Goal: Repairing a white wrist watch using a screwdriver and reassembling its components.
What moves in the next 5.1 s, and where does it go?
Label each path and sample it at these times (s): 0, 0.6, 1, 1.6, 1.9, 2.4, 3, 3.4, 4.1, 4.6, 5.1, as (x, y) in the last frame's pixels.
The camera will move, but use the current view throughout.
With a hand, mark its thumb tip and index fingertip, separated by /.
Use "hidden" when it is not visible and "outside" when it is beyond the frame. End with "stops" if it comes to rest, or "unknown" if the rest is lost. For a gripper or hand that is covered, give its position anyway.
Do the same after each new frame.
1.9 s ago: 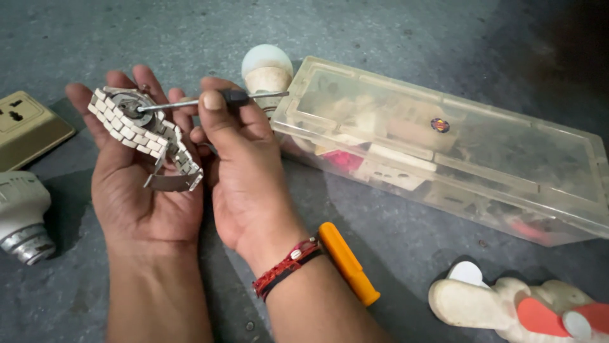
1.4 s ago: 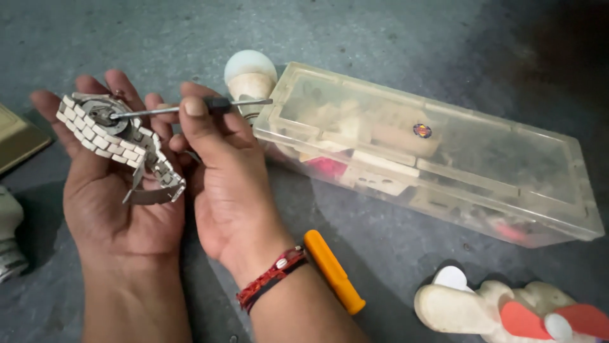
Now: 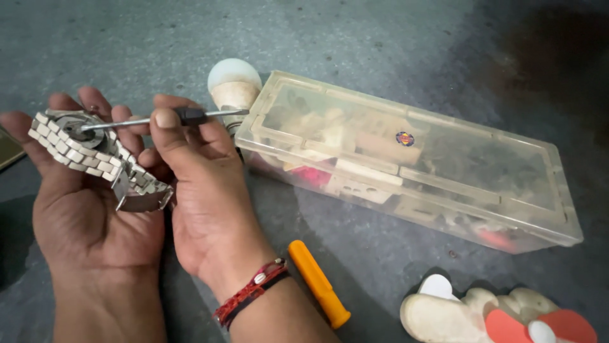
white metal-link wrist watch: (90, 151) (93, 151) (96, 151) (97, 151) (101, 154) (93, 153) (101, 152) (104, 151) stops
double-ended screwdriver shaft with black grip: (183, 117) (187, 118) (188, 118) (188, 118) (190, 120) (169, 125) (179, 125) (183, 124) (186, 127) (189, 128) (191, 131)
left hand: (31, 130)/(52, 116) (55, 134)/(26, 107) (61, 138)/(14, 111) (61, 136)/(16, 111) (66, 139)/(22, 113) (51, 139)/(13, 115) (64, 140)/(19, 117) (71, 138)/(28, 111) (71, 137)/(33, 115) (75, 134)/(35, 112) (78, 133)/(37, 109)
right hand: (159, 115)/(158, 105) (162, 116)/(163, 108) (166, 115)/(165, 108) (165, 112)/(166, 108) (165, 117)/(165, 108) (125, 115)/(135, 118) (149, 125)/(153, 122) (153, 125)/(156, 111) (153, 130)/(152, 112) (152, 124)/(148, 119) (156, 128)/(158, 108)

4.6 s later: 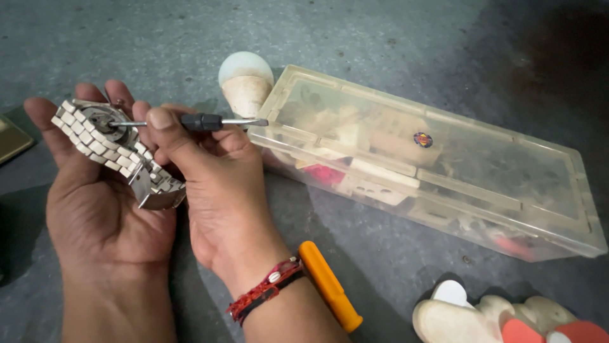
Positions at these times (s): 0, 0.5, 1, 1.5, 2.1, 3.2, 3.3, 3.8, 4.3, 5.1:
double-ended screwdriver shaft with black grip: (196, 122) (198, 126) (196, 123) (184, 123) (157, 120) (190, 113) (170, 117) (172, 141) stops
left hand: (78, 125)/(36, 101) (80, 124)/(39, 98) (79, 127)/(35, 104) (67, 131)/(37, 106) (67, 132)/(30, 109) (84, 135)/(43, 107) (82, 136)/(37, 109) (79, 137)/(38, 109) stops
right hand: (158, 117)/(154, 112) (162, 122)/(164, 101) (158, 118)/(168, 91) (206, 103)/(167, 92) (155, 114)/(147, 95) (187, 119)/(188, 100) (195, 121)/(183, 105) (187, 138)/(193, 135) (183, 132)/(197, 140) (189, 130)/(200, 145)

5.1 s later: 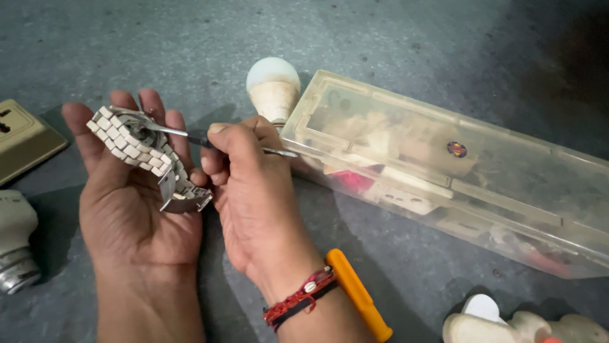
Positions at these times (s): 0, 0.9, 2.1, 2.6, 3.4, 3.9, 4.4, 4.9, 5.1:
white metal-link wrist watch: (142, 149) (145, 148) (151, 149) (153, 148) (150, 156) (120, 156) (122, 183) outside outside
double-ended screwdriver shaft with black grip: (205, 139) (200, 133) (206, 134) (208, 130) (204, 144) (169, 166) (168, 208) outside outside
left hand: (112, 135)/(74, 106) (117, 134)/(79, 104) (118, 135)/(83, 105) (124, 136)/(87, 106) (118, 150)/(80, 117) (112, 146)/(86, 125) (125, 172)/(84, 153) (97, 315)/(37, 284) outside
right hand: (217, 127)/(228, 142) (214, 127)/(226, 142) (219, 126)/(224, 135) (223, 136)/(224, 121) (213, 150)/(214, 133) (139, 157)/(146, 151) (147, 213)/(138, 199) outside outside

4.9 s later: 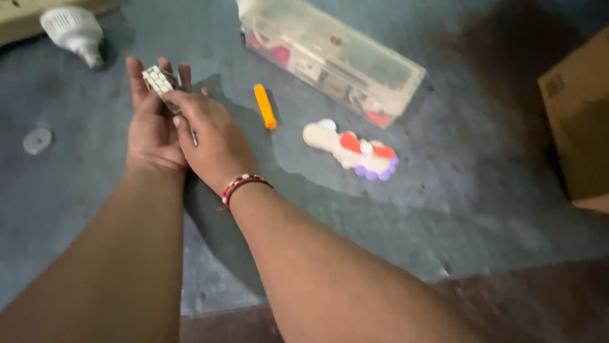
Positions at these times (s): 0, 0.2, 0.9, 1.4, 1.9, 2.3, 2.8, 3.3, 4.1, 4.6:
white metal-link wrist watch: (162, 86) (155, 97) outside hidden hidden hidden hidden hidden hidden hidden
double-ended screwdriver shaft with black grip: (186, 112) (182, 134) hidden hidden hidden hidden hidden hidden hidden hidden
left hand: (163, 85)/(136, 61) (153, 96)/(131, 68) outside unknown
right hand: (179, 120)/(169, 93) (172, 141)/(158, 109) unknown

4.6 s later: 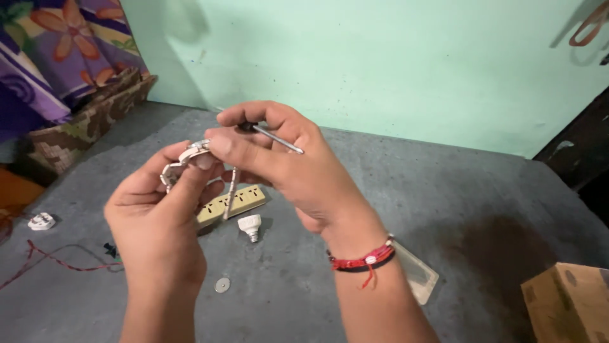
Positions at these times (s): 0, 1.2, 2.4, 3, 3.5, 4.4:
white metal-link wrist watch: (198, 164) (158, 186) (185, 207) (195, 213) (193, 266) (194, 324)
double-ended screwdriver shaft with black grip: (255, 129) (184, 154) hidden hidden hidden (240, 314)
white plastic spacer ring: (252, 340) (252, 340) (252, 340) (252, 340) (252, 340) outside
left hand: (199, 160)/(195, 144) (166, 178)/(158, 164) (185, 201)/(177, 191) (191, 211)/(190, 195) (187, 258)/(179, 250) (187, 326)/(184, 326)
right hand: (224, 141)/(224, 121) (170, 159)/(174, 151) (187, 184)/(185, 191) (193, 197)/(196, 201) (215, 265)/(205, 262) outside

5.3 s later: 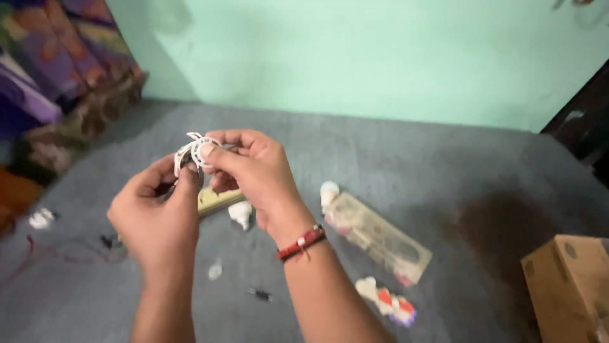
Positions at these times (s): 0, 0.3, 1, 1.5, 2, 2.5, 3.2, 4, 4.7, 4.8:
white metal-link wrist watch: (187, 157) (224, 135) (259, 104) (239, 87) (210, 119) (255, 119) (310, 137) (302, 129) (314, 120) (316, 116)
white plastic spacer ring: (206, 152) (222, 98) (298, 95) (245, 110) (298, 96) (323, 112) (356, 135) (337, 146) (370, 153) (371, 153)
left hand: (180, 164)/(175, 154) (210, 123)/(207, 127) (244, 93)/(247, 88) (243, 114)/(248, 97) (218, 118)/(229, 78) (259, 132)/(268, 126) (284, 121)/(308, 116) (301, 116)/(287, 102) (293, 114)/(272, 94) (293, 114)/(276, 96)
right hand: (208, 148)/(207, 139) (218, 98)/(222, 94) (288, 95)/(305, 88) (254, 111)/(266, 81) (297, 107)/(306, 86) (289, 117)/(278, 92) (318, 124)/(319, 105) (372, 97)/(331, 134) (326, 119)/(332, 144) (332, 119)/(338, 141)

